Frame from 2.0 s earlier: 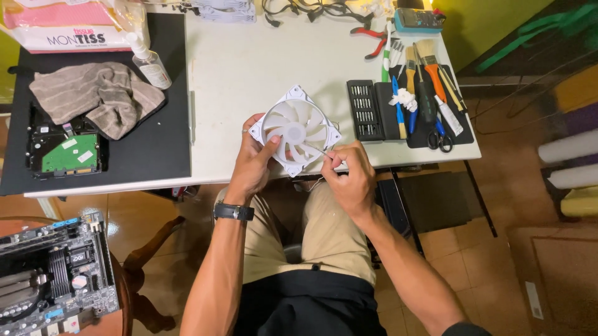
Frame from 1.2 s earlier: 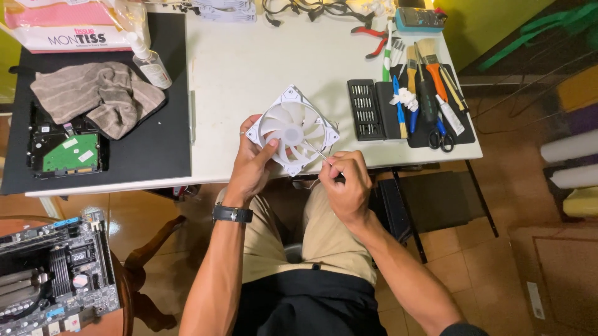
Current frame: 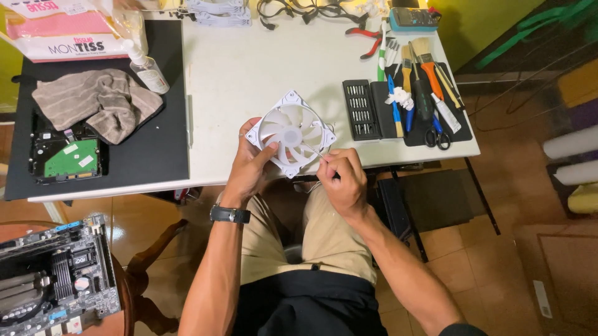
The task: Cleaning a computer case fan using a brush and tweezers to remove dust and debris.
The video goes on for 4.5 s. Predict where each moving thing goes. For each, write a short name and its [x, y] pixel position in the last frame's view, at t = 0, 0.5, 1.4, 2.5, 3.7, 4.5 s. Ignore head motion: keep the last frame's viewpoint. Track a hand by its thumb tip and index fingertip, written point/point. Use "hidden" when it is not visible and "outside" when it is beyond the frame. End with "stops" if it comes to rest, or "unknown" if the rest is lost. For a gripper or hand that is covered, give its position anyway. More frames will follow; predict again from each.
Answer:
white computer case fan: [291, 134] [288, 130] [243, 100] [218, 107] [270, 114] [277, 120]
metal tweezers: [321, 159] [333, 151] [339, 149] [311, 162] [343, 142] [321, 131]
small white tissue wad: [302, 146] [304, 137] [293, 149] [292, 148] [308, 129] [278, 134]
left hand: [279, 147]/[264, 121] [278, 144]/[256, 125] [242, 118]/[220, 110] [208, 127]/[197, 115] [258, 132]/[244, 116] [276, 135]/[277, 130]
right hand: [325, 157]/[334, 178] [336, 153]/[346, 161] [336, 150]/[353, 147] [306, 160]/[307, 151] [345, 145]/[340, 138] [317, 129]/[313, 125]

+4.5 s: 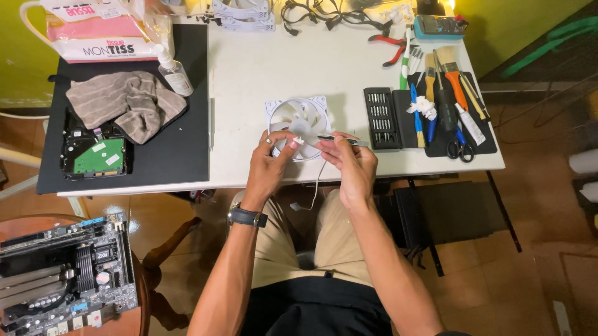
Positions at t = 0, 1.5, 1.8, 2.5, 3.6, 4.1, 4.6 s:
metal tweezers: [342, 140] [334, 161] [328, 163] [325, 163] [324, 167] [326, 166] [330, 166]
left hand: [297, 143]/[298, 137] [276, 142]/[253, 114] [285, 143]/[252, 115] [289, 144]/[258, 119] [289, 142]/[267, 117] [290, 144]/[268, 119] [274, 135]/[269, 122]
right hand: [338, 137]/[333, 133] [333, 159]/[330, 153] [326, 163]/[323, 157] [321, 161]/[319, 156] [318, 164]/[313, 159] [323, 163]/[317, 157] [327, 165]/[323, 159]

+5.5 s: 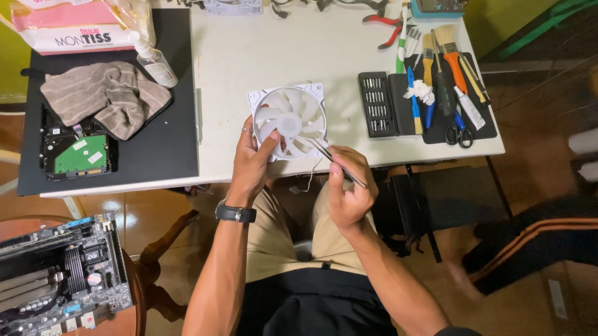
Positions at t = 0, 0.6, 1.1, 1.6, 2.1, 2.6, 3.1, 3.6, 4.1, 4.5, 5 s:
white computer case fan: [289, 122] [272, 114] [217, 113] [222, 119] [279, 118] [284, 120] [292, 127] [299, 128] stops
metal tweezers: [336, 161] [355, 175] [302, 150] [316, 144] [323, 160] [314, 166] [303, 171] [310, 170] [306, 171] [309, 172] [311, 174]
small white tissue wad: hidden hidden [277, 132] [291, 131] [289, 139] [291, 142] [289, 145] [294, 144] hidden hidden hidden
left hand: [277, 132]/[263, 110] [268, 128]/[251, 109] [193, 126]/[193, 119] [222, 134]/[196, 118] [268, 131]/[250, 114] [265, 132]/[257, 123] [262, 135]/[259, 129] [274, 127]/[258, 124] [279, 130]/[254, 130] [285, 134]/[265, 129] [282, 136]/[271, 129]
right hand: [333, 161]/[332, 154] [353, 176]/[353, 167] [295, 148]/[294, 140] [314, 143]/[313, 137] [319, 161]/[317, 155] [309, 163]/[306, 157] [298, 166]/[294, 160] [306, 166]/[300, 161] [302, 166]/[297, 161] [308, 167]/[302, 163] [304, 167]/[298, 164]

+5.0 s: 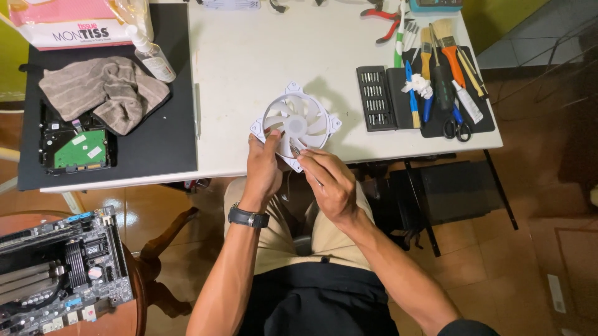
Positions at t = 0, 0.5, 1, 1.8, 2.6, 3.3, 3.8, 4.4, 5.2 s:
white computer case fan: [295, 125] [295, 126] [296, 124] [280, 120] [222, 139] [286, 137] [265, 148] [290, 150] [288, 100]
metal tweezers: [310, 167] [309, 165] [313, 163] [374, 101] [395, 103] [424, 114] [404, 96] [341, 143] [373, 116]
small white tissue wad: hidden [290, 142] [311, 124] [338, 99] [357, 103] [384, 112] [351, 142] stops
left hand: [281, 130]/[270, 124] [274, 128]/[272, 125] [278, 132]/[267, 122] [262, 119]/[261, 108] [249, 134]/[277, 114] [290, 124]/[334, 106] [270, 114]/[282, 96] [305, 123]/[320, 95] [274, 120]/[269, 100]
right hand: [303, 160]/[296, 157] [306, 162]/[301, 159] [309, 156]/[303, 153] [376, 99]/[372, 95] [394, 101]/[390, 97] [428, 112]/[426, 108] [391, 101]/[380, 102] [322, 147]/[328, 143] [374, 105]/[358, 118]

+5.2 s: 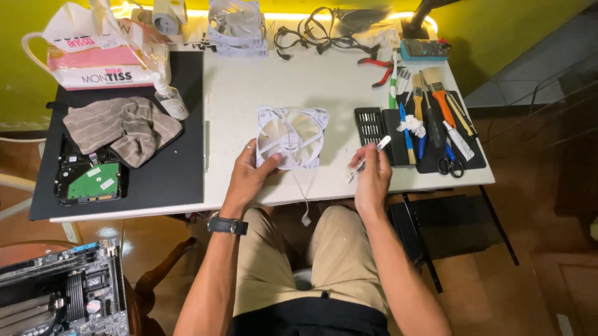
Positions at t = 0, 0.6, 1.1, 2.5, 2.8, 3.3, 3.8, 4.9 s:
white computer case fan: [292, 138] [278, 133] [285, 137] [330, 169] [326, 170] [324, 165] [312, 151] [310, 155]
metal tweezers: [371, 154] [379, 190] [374, 185] [384, 149] [379, 151] [382, 152] [336, 180] [331, 196]
small white tissue wad: [349, 176] [349, 176] [350, 168] hidden hidden [362, 138] [311, 161] [310, 173]
left hand: [279, 156]/[274, 138] [277, 157]/[265, 136] [256, 144]/[264, 136] [299, 189]/[306, 173] [295, 156]/[286, 133] [299, 170]/[298, 145] [292, 159]/[291, 142] [301, 167]/[287, 146]
right hand: [372, 144]/[357, 155] [366, 181]/[370, 179] [362, 179]/[360, 175] [367, 144]/[365, 138] [367, 146]/[363, 140] [371, 145]/[369, 140] [332, 183]/[330, 175] [323, 192]/[317, 187]

